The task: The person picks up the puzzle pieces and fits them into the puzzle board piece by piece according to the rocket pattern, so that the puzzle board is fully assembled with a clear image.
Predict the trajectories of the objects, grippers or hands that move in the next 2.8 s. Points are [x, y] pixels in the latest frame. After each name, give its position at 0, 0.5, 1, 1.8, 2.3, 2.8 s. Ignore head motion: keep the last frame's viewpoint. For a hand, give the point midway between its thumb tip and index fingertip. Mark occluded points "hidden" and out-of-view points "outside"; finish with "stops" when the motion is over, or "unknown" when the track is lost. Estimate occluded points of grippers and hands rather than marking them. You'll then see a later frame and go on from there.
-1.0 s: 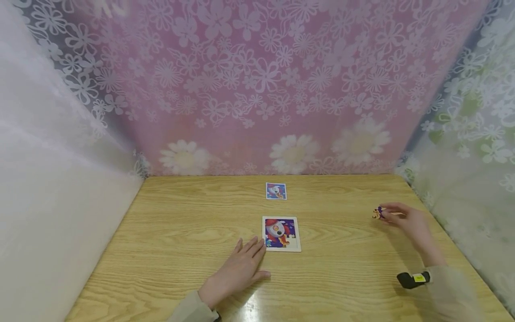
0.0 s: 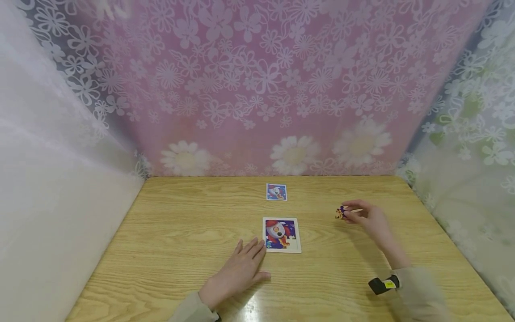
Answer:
purple and orange puzzle piece: [341, 213] [316, 221] [297, 233] [291, 241] stops
right hand: [349, 208] [323, 217] [303, 231] [296, 238] stops

